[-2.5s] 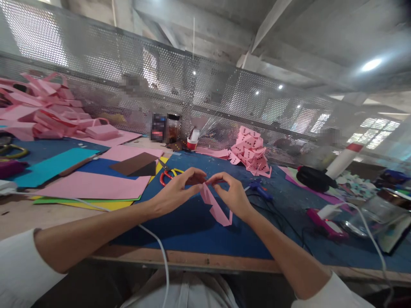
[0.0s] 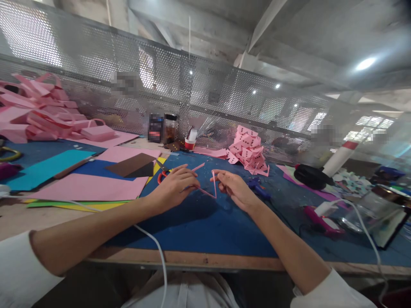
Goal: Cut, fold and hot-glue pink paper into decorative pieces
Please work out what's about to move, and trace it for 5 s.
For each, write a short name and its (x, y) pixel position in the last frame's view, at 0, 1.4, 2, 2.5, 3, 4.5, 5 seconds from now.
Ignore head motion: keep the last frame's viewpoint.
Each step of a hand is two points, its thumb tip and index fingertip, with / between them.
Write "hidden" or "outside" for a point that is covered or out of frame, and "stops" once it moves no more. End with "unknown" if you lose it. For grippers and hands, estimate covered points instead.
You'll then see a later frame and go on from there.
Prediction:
folded pink paper strip: (205, 192) (199, 186) (203, 183) (203, 182) (202, 180) stops
right hand: (219, 174)/(213, 172) (207, 186)/(206, 186) (208, 186)/(207, 187) (206, 187)/(205, 190) (205, 185)/(205, 190) (207, 188)/(206, 186) (208, 189)/(206, 187)

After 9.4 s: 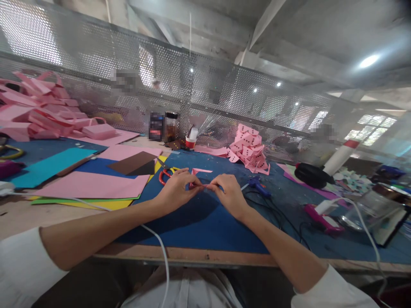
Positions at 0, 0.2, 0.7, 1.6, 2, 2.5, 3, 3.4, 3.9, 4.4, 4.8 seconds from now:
folded pink paper strip: (198, 175) (198, 174) (194, 183) (200, 197) (207, 201) (207, 206) (206, 208) (205, 210) stops
left hand: (202, 187)/(202, 189) (204, 186)/(201, 189) (187, 176)/(198, 180) (196, 192)/(205, 199) (196, 184)/(208, 182) (201, 178)/(200, 181) (205, 183)/(202, 184) (204, 186)/(203, 186) stops
right hand: (207, 187)/(211, 189) (207, 187)/(211, 190) (209, 185)/(211, 189) (218, 175)/(219, 167) (218, 175)/(215, 175) (211, 180)/(208, 179) (210, 181)/(207, 181) (209, 183)/(206, 183) (211, 180)/(207, 182) (207, 187)/(206, 186) (207, 187)/(206, 186)

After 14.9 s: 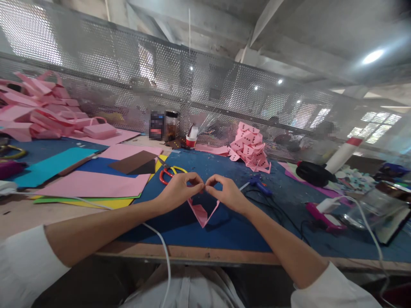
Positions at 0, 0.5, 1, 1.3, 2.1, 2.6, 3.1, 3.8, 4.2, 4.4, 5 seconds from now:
folded pink paper strip: (200, 213) (200, 213) (200, 212) (200, 213) (201, 212) (201, 213) (200, 212) (198, 198) (196, 192) (197, 189) (196, 186)
left hand: (202, 185)/(203, 190) (202, 185)/(203, 190) (204, 182)/(204, 186) (204, 184)/(204, 189) (204, 184)/(205, 188) (204, 184)/(204, 190) (205, 181)/(204, 186) (198, 170)/(200, 171) (195, 168)/(198, 170) (196, 169)/(198, 169) (192, 168)/(192, 169)
right hand: (207, 187)/(206, 188) (207, 186)/(206, 188) (209, 182)/(207, 183) (208, 185)/(207, 187) (208, 184)/(207, 186) (207, 185)/(207, 188) (208, 183)/(207, 187) (209, 188)/(208, 183) (205, 196)/(206, 196) (210, 188)/(209, 191) (211, 184)/(212, 187)

